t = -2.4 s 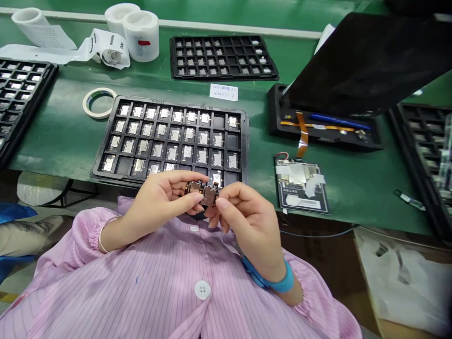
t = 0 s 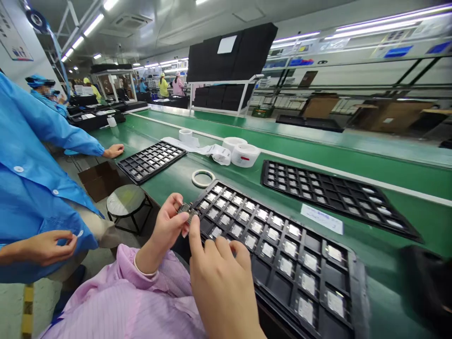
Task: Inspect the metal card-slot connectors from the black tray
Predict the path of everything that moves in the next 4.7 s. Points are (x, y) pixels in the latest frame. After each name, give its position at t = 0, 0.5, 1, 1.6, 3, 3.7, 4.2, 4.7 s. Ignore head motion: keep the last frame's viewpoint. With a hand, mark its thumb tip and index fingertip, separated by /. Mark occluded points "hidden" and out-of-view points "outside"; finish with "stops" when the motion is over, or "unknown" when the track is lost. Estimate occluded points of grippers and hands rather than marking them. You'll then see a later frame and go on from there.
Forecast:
metal card-slot connector: (185, 208) (176, 206) (169, 210) (179, 217) (186, 224) (180, 225) (229, 264) (284, 271)
metal card-slot connector: (192, 215) (181, 212) (176, 218) (186, 225) (193, 227) (191, 231) (240, 280) (308, 287)
left hand: (193, 216)/(181, 206) (176, 210)/(173, 199) (173, 220)/(168, 207) (184, 224)/(172, 212) (189, 226)/(181, 219) (187, 232)/(174, 224) (231, 273)/(218, 264) (290, 290)/(270, 267)

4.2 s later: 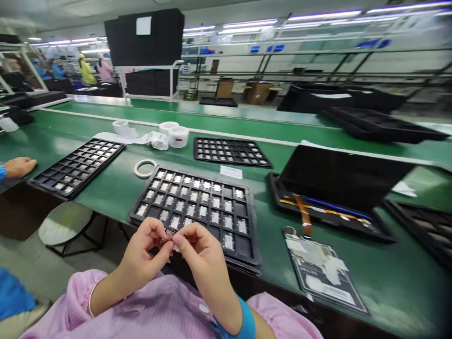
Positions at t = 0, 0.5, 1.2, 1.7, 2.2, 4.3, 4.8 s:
metal card-slot connector: (168, 234) (203, 219) (205, 221) (204, 225) (205, 222) hidden hidden
metal card-slot connector: (175, 243) (216, 223) (222, 221) (219, 223) (216, 226) hidden hidden
left hand: (171, 241)/(160, 239) (207, 231)/(195, 221) (207, 230)/(195, 222) (204, 232)/(196, 225) (208, 230)/(196, 222) unknown
right hand: (173, 231)/(177, 241) (214, 219)/(219, 227) (225, 218)/(224, 218) (216, 222)/(221, 225) (216, 219)/(223, 237) unknown

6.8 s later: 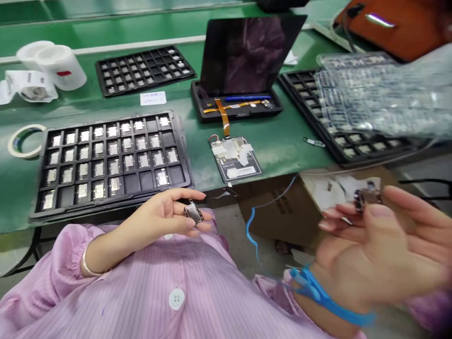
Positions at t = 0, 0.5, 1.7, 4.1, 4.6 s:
metal card-slot connector: (194, 213) (208, 218) (13, 232) hidden hidden
metal card-slot connector: (369, 198) (393, 214) (17, 229) hidden hidden
left hand: (203, 221)/(206, 198) (213, 223)/(222, 210) (6, 236)/(21, 209) unknown
right hand: (364, 203)/(391, 193) (379, 218)/(418, 207) (36, 236)/(18, 247) unknown

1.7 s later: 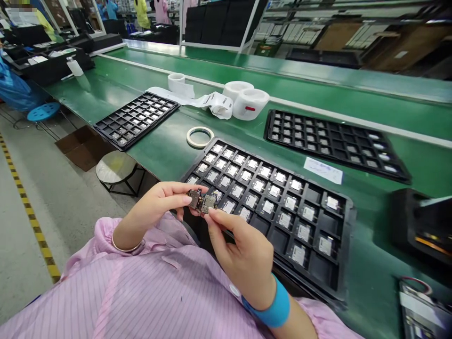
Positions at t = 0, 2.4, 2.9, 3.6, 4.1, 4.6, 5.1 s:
metal card-slot connector: (196, 199) hidden hidden (173, 177) (168, 168) (166, 164) (169, 167)
metal card-slot connector: (208, 203) hidden hidden (184, 184) (179, 173) (177, 169) (179, 175)

